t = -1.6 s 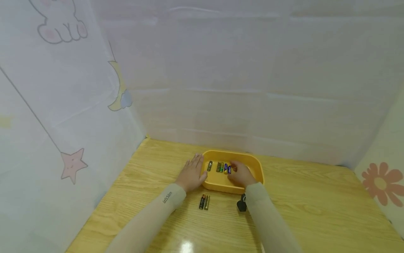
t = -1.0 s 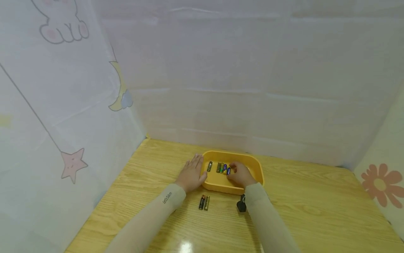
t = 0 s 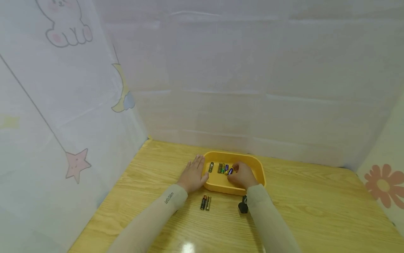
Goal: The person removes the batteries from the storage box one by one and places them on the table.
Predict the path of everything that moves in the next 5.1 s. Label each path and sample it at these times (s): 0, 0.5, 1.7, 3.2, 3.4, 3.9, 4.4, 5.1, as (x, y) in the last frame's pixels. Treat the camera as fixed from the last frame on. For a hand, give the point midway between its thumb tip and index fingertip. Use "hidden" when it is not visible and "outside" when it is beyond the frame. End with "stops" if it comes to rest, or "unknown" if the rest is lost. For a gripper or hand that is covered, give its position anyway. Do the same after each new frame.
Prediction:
blue and yellow battery: (231, 171) (229, 171) (227, 168) (222, 188) (219, 191) (216, 195) (215, 199) (214, 202)
right hand: (234, 173) (233, 173) (231, 169) (226, 189) (224, 192) (221, 198) (218, 202) (217, 205)

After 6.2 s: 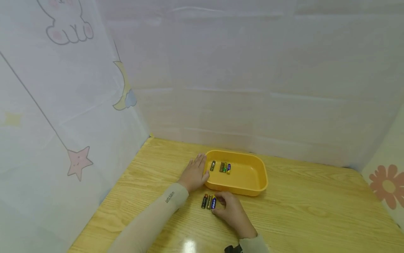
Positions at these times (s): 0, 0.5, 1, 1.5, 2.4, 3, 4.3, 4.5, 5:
right hand: (217, 205) (217, 205) (217, 205) (217, 205) (221, 198) (226, 191) (235, 171) stops

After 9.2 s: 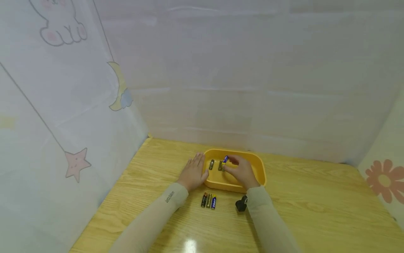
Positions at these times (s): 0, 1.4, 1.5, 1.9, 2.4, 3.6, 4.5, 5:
blue and yellow battery: (225, 161) (229, 169) (229, 170) (227, 178) (224, 188) (220, 200) stops
right hand: (229, 162) (233, 171) (233, 173) (232, 181) (229, 190) (223, 202) stops

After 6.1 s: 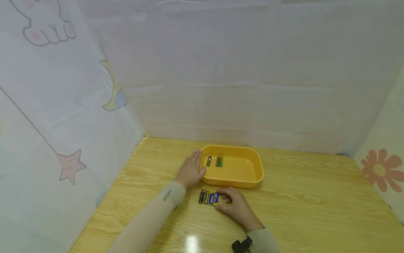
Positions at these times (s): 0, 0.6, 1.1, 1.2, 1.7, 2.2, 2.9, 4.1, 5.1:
right hand: (220, 201) (220, 200) (221, 198) (222, 197) (224, 190) (226, 178) (227, 162) (225, 162) (226, 166)

